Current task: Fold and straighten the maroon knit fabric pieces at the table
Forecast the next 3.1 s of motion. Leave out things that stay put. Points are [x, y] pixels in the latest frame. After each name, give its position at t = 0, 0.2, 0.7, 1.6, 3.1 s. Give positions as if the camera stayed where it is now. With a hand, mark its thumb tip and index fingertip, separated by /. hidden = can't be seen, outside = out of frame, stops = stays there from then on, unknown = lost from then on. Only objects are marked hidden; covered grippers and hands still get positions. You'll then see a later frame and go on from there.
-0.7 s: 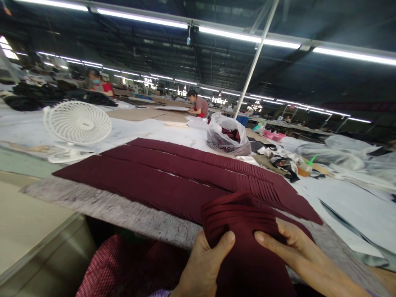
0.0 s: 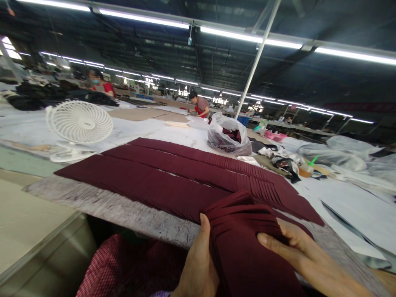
stack of maroon knit fabric pieces: [249, 246] [250, 245] [247, 245] [250, 250] [242, 241]
left hand: [204, 214]/[229, 216] [201, 211]/[234, 211] [203, 214]/[235, 214] [237, 247]/[234, 216] [225, 231]/[217, 204]
right hand: [258, 238]/[255, 241] [261, 238]/[253, 229] [255, 234]/[239, 211] [259, 234]/[250, 209] [252, 239]/[241, 232]

